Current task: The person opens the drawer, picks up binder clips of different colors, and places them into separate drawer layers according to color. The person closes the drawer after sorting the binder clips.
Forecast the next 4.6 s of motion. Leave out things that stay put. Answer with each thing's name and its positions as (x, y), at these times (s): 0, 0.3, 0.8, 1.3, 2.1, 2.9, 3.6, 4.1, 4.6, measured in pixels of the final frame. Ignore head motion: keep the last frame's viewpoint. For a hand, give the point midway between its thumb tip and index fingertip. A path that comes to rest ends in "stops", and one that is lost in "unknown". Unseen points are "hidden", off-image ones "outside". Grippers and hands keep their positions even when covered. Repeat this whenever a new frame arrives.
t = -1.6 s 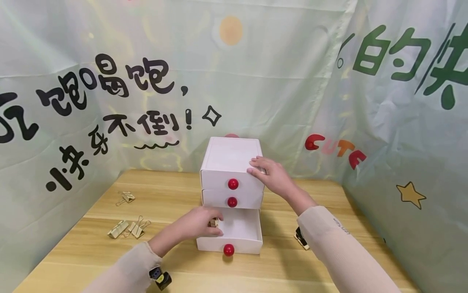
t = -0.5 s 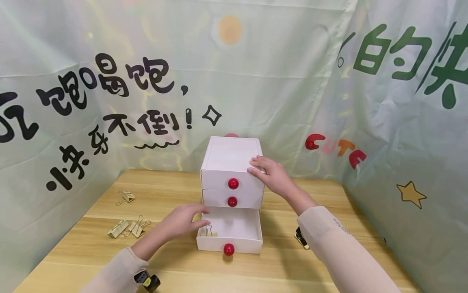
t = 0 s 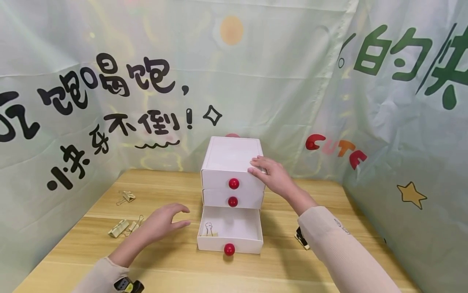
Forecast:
pale yellow binder clip: (137, 227) (137, 227) (137, 227) (137, 227) (151, 223) (178, 218) (205, 213) (220, 214) (230, 223)
left hand: (192, 218) (180, 218) (161, 221) (151, 221) (158, 225) (186, 222) (214, 217) (229, 219) (237, 227)

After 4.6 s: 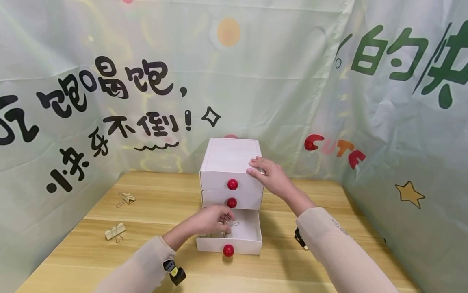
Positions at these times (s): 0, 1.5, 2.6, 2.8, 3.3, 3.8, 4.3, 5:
pale yellow binder clip: (228, 224) (225, 234) stops
bunch of pale yellow binder clips: (115, 232) (115, 232) (114, 231) (114, 232) (118, 229) (121, 226) (127, 226) (135, 221)
left hand: (235, 227) (169, 208) (119, 231) (120, 234) (125, 229) (128, 226) (133, 226) (143, 221)

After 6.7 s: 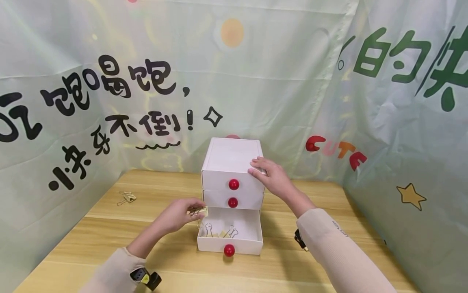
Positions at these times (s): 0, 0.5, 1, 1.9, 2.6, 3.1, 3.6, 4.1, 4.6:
bunch of pale yellow binder clips: (199, 212) (216, 218) (215, 226) stops
left hand: (209, 213) (226, 219) (226, 219) (191, 206) (156, 199) (140, 194) (124, 190) (121, 197) (125, 198)

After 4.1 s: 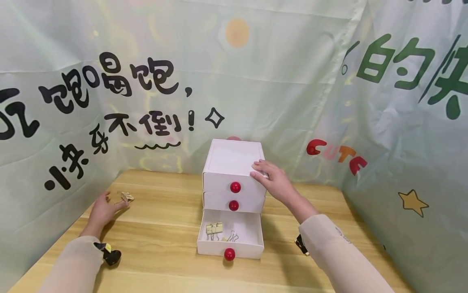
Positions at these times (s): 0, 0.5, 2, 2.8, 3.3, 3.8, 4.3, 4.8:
bunch of pale yellow binder clips: (127, 197) (127, 197) (139, 191) (166, 190) (185, 197) (203, 207) (221, 223) (228, 227)
left hand: (118, 198) (123, 198) (142, 190) (169, 190) (189, 197) (209, 209) (225, 224) (233, 227)

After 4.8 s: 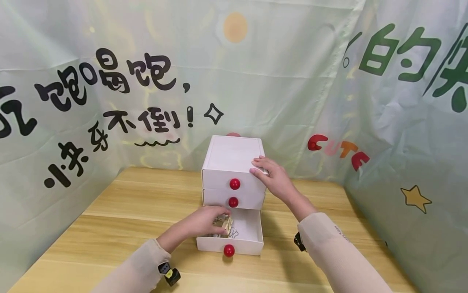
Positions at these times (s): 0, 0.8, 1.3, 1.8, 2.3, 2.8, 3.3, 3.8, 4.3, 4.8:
left hand: (233, 225) (224, 198) (211, 171) (215, 159) (224, 159) stops
right hand: (256, 167) (256, 167) (256, 167) (256, 167) (255, 167) (255, 167) (269, 173) (291, 193) (302, 218) (306, 237)

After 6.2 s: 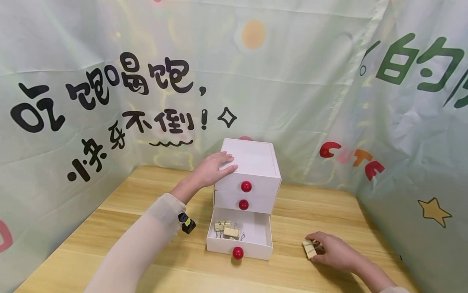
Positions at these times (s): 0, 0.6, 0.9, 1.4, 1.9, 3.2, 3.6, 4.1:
bunch of pale yellow binder clips: (310, 249) (302, 235) (290, 228) (267, 224) (254, 228) (250, 234) stops
right hand: (312, 252) (301, 236) (289, 229) (265, 226) (255, 230) (253, 235) (252, 256) (247, 270)

